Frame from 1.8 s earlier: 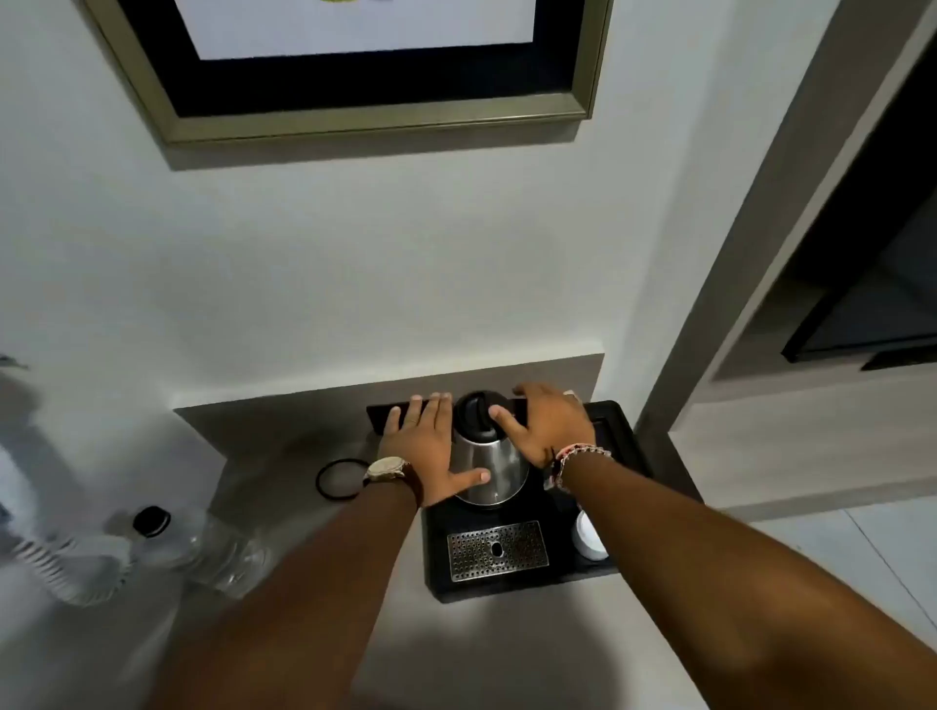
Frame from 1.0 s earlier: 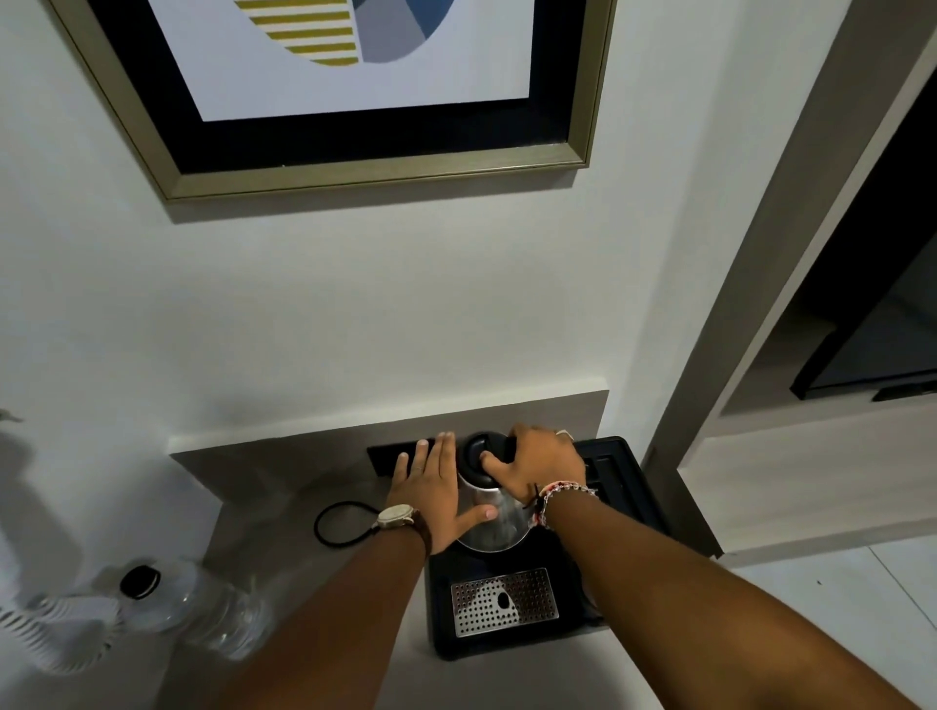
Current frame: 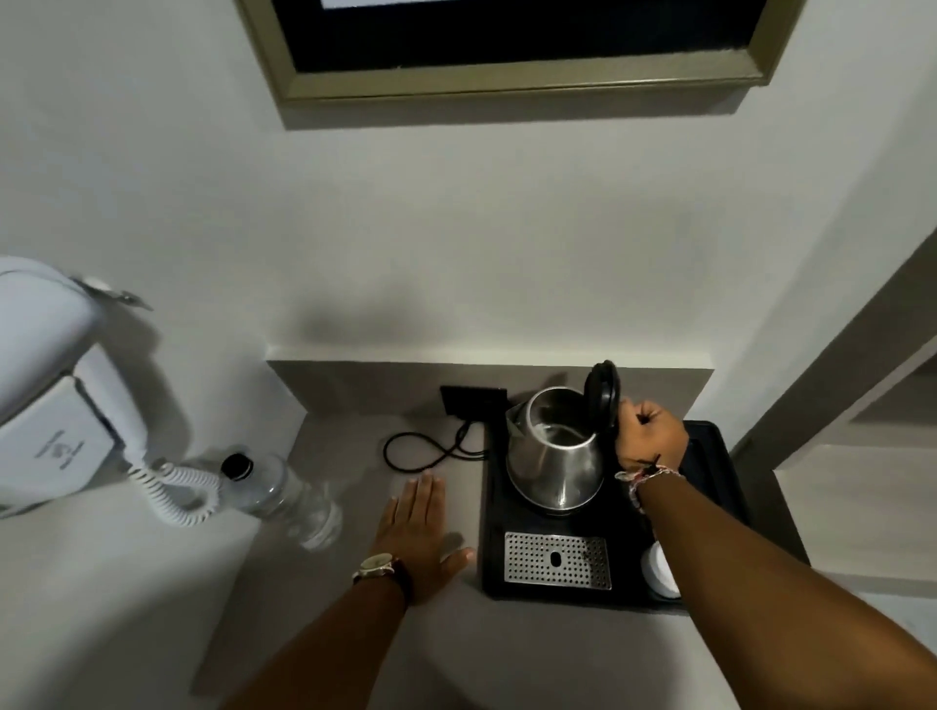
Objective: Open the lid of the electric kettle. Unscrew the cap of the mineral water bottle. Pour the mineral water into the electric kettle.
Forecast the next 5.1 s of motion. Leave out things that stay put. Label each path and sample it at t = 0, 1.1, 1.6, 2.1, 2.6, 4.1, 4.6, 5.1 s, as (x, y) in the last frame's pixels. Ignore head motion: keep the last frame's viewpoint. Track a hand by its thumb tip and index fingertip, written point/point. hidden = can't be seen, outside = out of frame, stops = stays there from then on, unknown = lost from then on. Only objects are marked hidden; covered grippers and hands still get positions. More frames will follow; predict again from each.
stainless steel electric kettle: (555, 448) (388, 549) stops
black bottle cap: (236, 466) (236, 466) (236, 466) (236, 466) (239, 462) (295, 603) (292, 610) (288, 617)
left hand: (469, 544)/(431, 476) (352, 656)/(337, 582) (344, 660)/(332, 582) (278, 650)/(248, 557) (226, 469)/(231, 435) (298, 606)/(306, 587) (293, 579)/(241, 529) (306, 500)/(261, 472)
right hand: (622, 398)/(626, 433) (445, 514)/(440, 543) (435, 523)/(433, 531) (346, 568)/(430, 510) (352, 553)/(428, 509) (364, 552)/(435, 511) (362, 557)/(441, 508) (366, 578)/(433, 520)

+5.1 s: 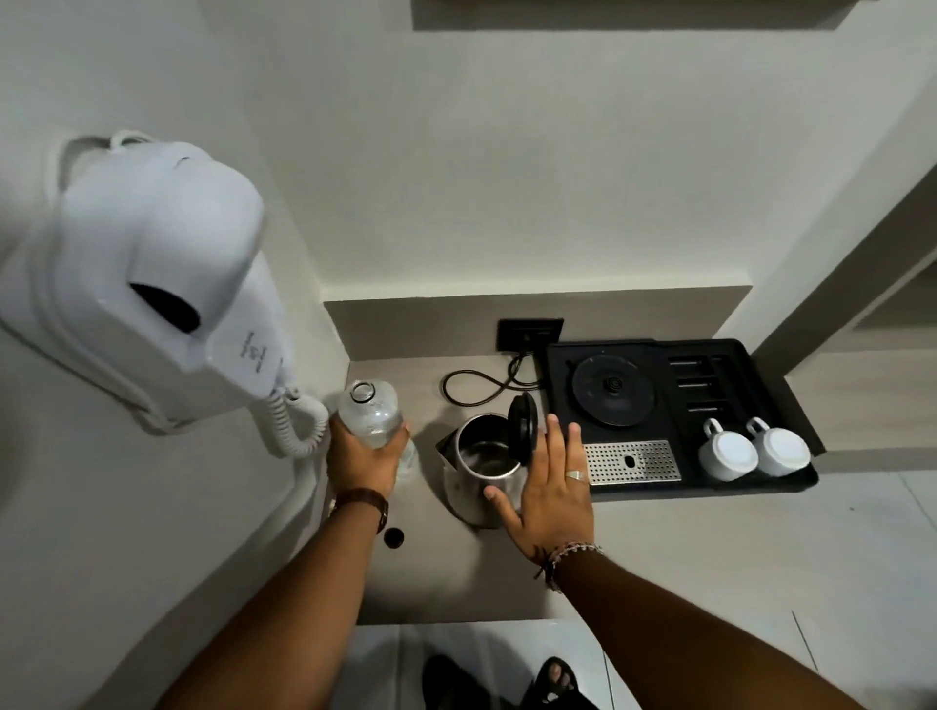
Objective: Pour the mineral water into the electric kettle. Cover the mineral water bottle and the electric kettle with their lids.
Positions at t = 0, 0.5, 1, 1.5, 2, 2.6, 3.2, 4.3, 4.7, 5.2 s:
clear plastic water bottle: (376, 426) (397, 470) (416, 563) (410, 571) (407, 577) (411, 577) (422, 553) (386, 453) stops
left hand: (412, 425)/(359, 403) (431, 479)/(379, 432) (464, 537)/(434, 485) (465, 540)/(430, 505) (463, 546)/(428, 502) (470, 546)/(432, 504) (467, 537)/(430, 481) (421, 461)/(373, 413) (405, 556)/(378, 524) (417, 541)/(404, 522)

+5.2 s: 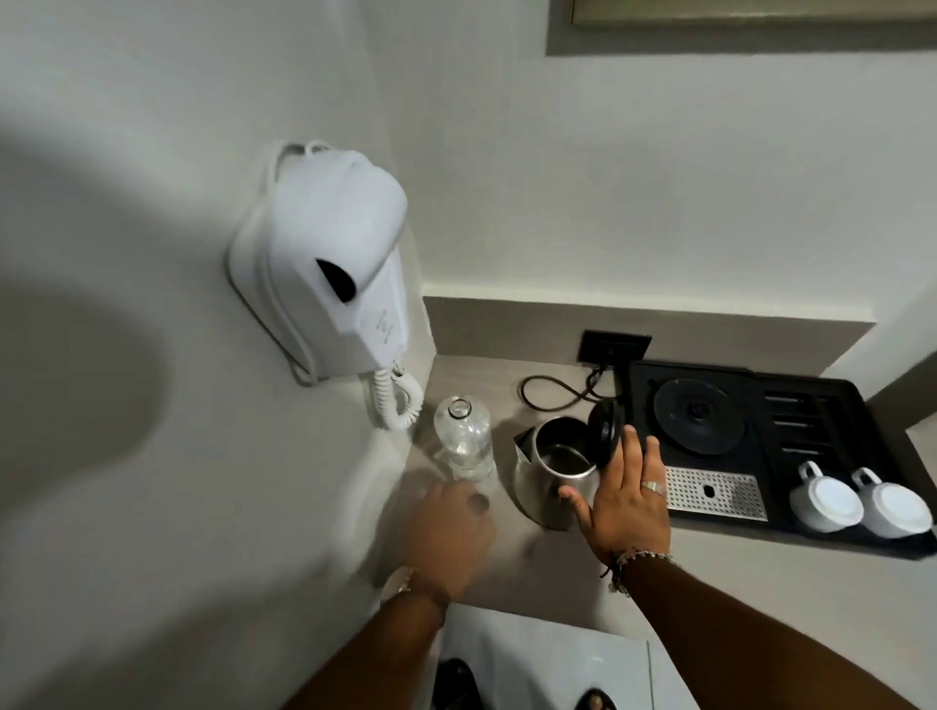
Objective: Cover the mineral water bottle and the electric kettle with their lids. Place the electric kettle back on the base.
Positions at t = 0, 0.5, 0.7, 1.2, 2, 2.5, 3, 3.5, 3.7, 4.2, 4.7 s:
stainless steel electric kettle: (558, 468) (558, 468) (558, 468) (558, 468) (563, 467) (563, 470) (576, 457) (729, 343) (750, 357) (745, 372) (750, 376)
black bottle cap: (477, 504) (450, 399) (458, 403) stops
left hand: (490, 521)/(479, 501) (459, 408)/(453, 395) (464, 412)/(463, 396) (499, 427)/(497, 403) (548, 506)/(546, 423) (527, 528)/(520, 438) (590, 508)/(536, 409) (731, 364)/(696, 285) (753, 317)/(714, 308) (766, 320)/(700, 323) (761, 329)/(708, 328)
right hand: (568, 485)/(621, 446) (570, 481)/(618, 444) (569, 481)/(617, 444) (557, 482)/(614, 423) (577, 490)/(594, 426) (578, 439)/(616, 437) (598, 404)/(632, 441) (774, 275)/(804, 318) (789, 293)/(818, 332) (766, 314)/(790, 347) (773, 319)/(799, 351)

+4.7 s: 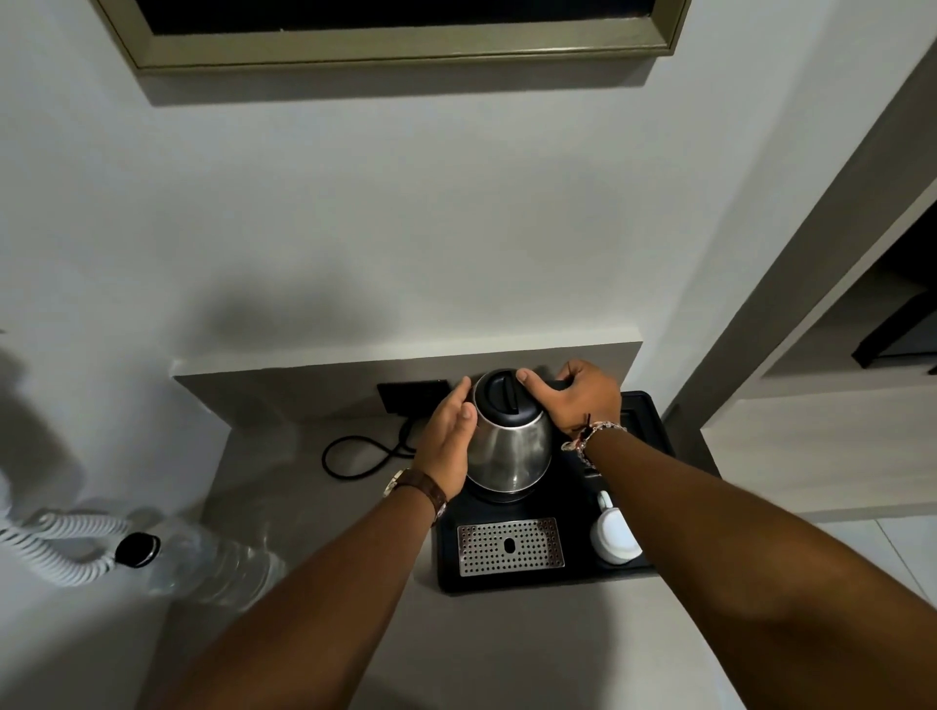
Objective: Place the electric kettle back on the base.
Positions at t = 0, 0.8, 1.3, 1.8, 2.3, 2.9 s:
stainless steel electric kettle: (508, 432) (508, 444) (521, 453) stops
left hand: (478, 398)/(467, 383) (494, 433)/(462, 389) (544, 475)/(503, 381) (550, 492)/(500, 382) (548, 488)/(508, 380) (536, 492)/(513, 388)
right hand: (520, 368)/(558, 394) (532, 396)/(551, 390) (570, 464)/(596, 406) (575, 465)/(592, 411) (565, 473)/(584, 405) (563, 490)/(584, 407)

